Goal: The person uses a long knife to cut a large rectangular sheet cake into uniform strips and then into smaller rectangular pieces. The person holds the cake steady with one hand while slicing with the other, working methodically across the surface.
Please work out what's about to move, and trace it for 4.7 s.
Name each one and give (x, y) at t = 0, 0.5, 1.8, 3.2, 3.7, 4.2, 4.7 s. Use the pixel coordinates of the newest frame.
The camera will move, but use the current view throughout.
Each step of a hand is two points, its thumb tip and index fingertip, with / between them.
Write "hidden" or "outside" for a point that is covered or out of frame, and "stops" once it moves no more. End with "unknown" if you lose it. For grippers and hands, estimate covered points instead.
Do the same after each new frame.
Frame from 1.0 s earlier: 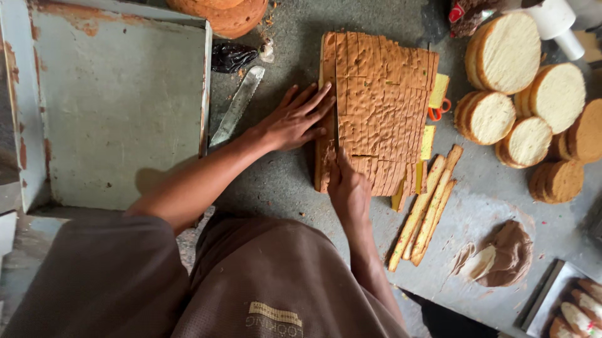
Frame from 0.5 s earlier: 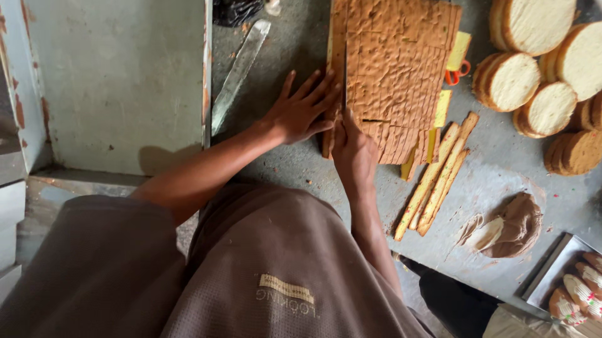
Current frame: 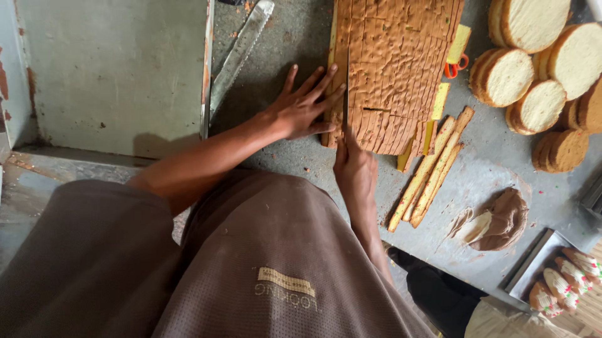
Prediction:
long knife: (346, 94) (346, 114) (344, 145) (335, 162) (327, 180) (373, 152) (402, 158)
left hand: (336, 132)/(344, 88) (336, 133)/(347, 87) (342, 129)/(353, 87) (335, 127)/(344, 88) (330, 128)/(341, 86) (334, 131)/(313, 86) (316, 120)/(315, 99)
right hand: (343, 139)/(347, 126) (343, 150)/(348, 139) (338, 170)/(345, 158) (327, 179)/(333, 169) (314, 217)/(321, 204) (339, 196)/(350, 187) (363, 195)/(372, 187)

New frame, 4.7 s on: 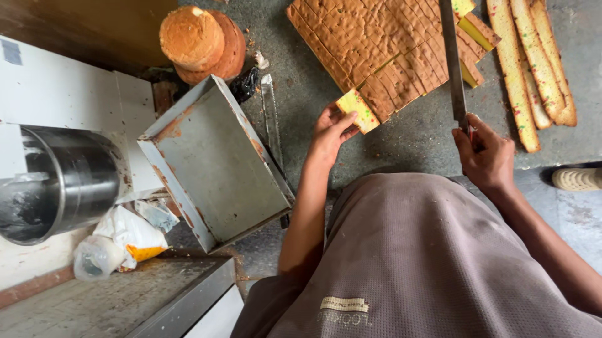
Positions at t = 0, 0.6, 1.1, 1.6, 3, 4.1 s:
long knife: (454, 70) (454, 63) (455, 66) (474, 59) (501, 84) (501, 84)
small yellow cake slice: (357, 111) (352, 110) (349, 113) (337, 125) hidden hidden
left hand: (354, 115)/(346, 101) (354, 112)/(351, 90) (353, 112)/(351, 93) (342, 118)/(332, 112) (228, 161)/(221, 155) (267, 143)/(263, 136)
right hand: (455, 134)/(463, 118) (458, 127)/(470, 110) (465, 133)/(479, 115) (480, 132)/(494, 113) (410, 109)/(418, 91) (412, 88)/(411, 72)

